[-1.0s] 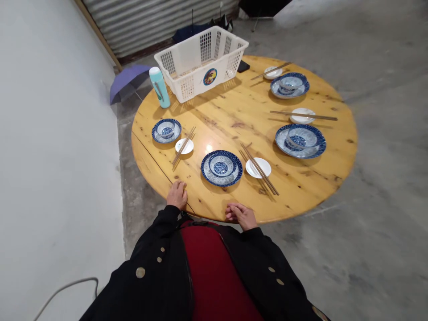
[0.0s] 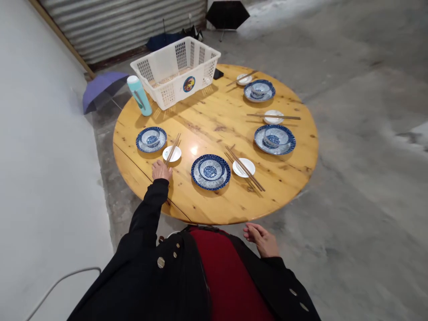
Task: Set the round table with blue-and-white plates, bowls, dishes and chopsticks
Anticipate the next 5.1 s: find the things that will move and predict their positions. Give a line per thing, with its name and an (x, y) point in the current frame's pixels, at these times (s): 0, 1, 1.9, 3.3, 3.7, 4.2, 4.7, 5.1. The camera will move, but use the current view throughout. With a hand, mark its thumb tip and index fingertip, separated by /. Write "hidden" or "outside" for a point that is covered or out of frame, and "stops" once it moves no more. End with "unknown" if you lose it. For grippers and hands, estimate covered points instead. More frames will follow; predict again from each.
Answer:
pair of wooden chopsticks: (173, 150) (188, 162) (241, 178) (376, 199) (358, 160) (321, 125) (318, 111) (329, 111)
left hand: (170, 167)/(161, 162) (190, 181)/(192, 182) (240, 191)/(244, 196) outside (415, 142)/(402, 164) (361, 104)/(355, 122) (333, 97)/(331, 111) (337, 96)/(336, 110)
right hand: (247, 224)/(247, 225) (251, 180)/(257, 179) (228, 199)/(222, 198) (399, 233)/(375, 236) (359, 178)/(353, 182) (348, 152)/(346, 159) (333, 108)/(321, 113) (298, 115)/(296, 116)

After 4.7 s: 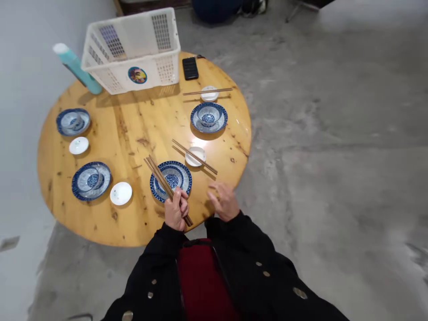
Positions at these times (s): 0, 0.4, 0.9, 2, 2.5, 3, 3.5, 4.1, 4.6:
pair of wooden chopsticks: (168, 190) (185, 194) (191, 178) (205, 177) (289, 150) (338, 125) (313, 91) (261, 70) (232, 74)
pair of wooden chopsticks: (195, 157) (193, 157) (196, 174) hidden hidden hidden hidden hidden hidden
left hand: (180, 186)/(186, 197) (195, 186)/(201, 197) (202, 172)/(206, 174) (216, 178)/(220, 188) (315, 145)/(304, 155) (379, 99)/(360, 122) (349, 67)/(344, 88) (280, 40)/(284, 61) (226, 64)/(234, 74)
right hand: (208, 192)/(205, 188) (207, 173)/(212, 173) (214, 197)/(216, 203) (219, 204)/(218, 208) (312, 177)/(292, 186) (365, 146)/(341, 160) (320, 109)/(311, 117) (278, 74)/(271, 88) (226, 90)/(228, 92)

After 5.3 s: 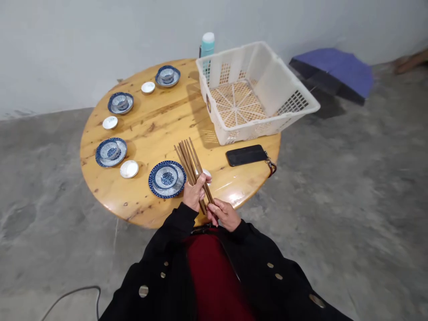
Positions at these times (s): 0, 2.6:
pair of wooden chopsticks: (191, 177) (235, 176)
left hand: (205, 174)/(209, 179) (232, 204)/(220, 205)
right hand: (208, 204)/(209, 213) (218, 170)/(227, 184)

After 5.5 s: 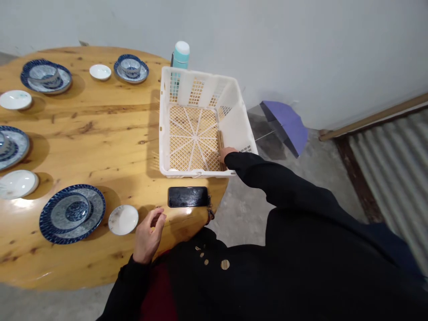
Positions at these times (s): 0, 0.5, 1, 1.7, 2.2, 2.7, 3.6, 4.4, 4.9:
left hand: (165, 215)/(164, 212) (166, 223)/(167, 219) (148, 258)/(153, 253) outside outside outside outside outside outside
right hand: (216, 156)/(223, 156) (215, 143)/(227, 157) (214, 209)/(216, 204) outside outside outside outside outside outside

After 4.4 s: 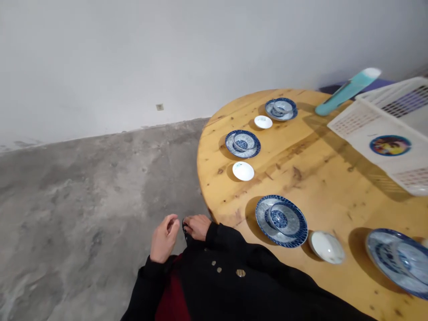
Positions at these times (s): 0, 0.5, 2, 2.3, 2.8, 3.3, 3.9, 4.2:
blue-and-white bowl: (282, 107) (282, 107) (282, 107) (282, 107) (286, 104) (294, 102) (247, 144) (244, 145)
left hand: (178, 223)/(178, 220) (180, 177)/(183, 178) (218, 100)/(217, 105) (259, 84)/(256, 89) (283, 92)/(278, 97) (286, 89)/(286, 90) unknown
right hand: (185, 229)/(184, 227) (180, 191)/(182, 190) (202, 133)/(200, 136) (212, 130)/(209, 136) (210, 126)/(207, 131) (234, 120)/(231, 124) (249, 134)/(245, 139) (246, 139)/(250, 148)

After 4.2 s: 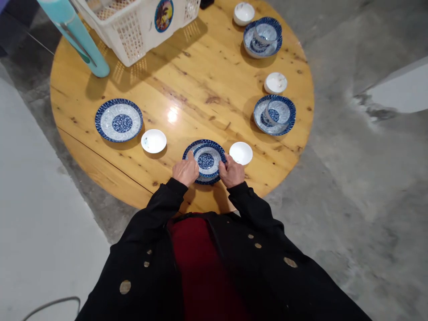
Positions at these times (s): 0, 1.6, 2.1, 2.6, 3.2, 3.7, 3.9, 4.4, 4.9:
blue-and-white bowl: (207, 160) (206, 157) (209, 200) (259, 211) (316, 215) (313, 159) (307, 138) (280, 110) (270, 114)
blue-and-white bowl: (207, 167) (205, 162) (209, 203) (260, 214) (318, 218) (316, 161) (312, 140) (287, 110) (275, 113)
left hand: (194, 163)/(189, 152) (196, 156)/(197, 159) (199, 200)/(204, 201) (259, 214)/(262, 214) (337, 214)/(318, 215) (315, 155)/(306, 158) (312, 135)/(303, 138) (290, 109)/(276, 109) (282, 109)/(264, 105)
right hand: (220, 162)/(222, 155) (210, 158)/(208, 159) (223, 205)/(218, 200) (285, 221)/(273, 214) (346, 222)/(329, 223) (346, 152)/(329, 155) (341, 128)/(323, 133) (308, 96)/(301, 95) (292, 97)/(285, 92)

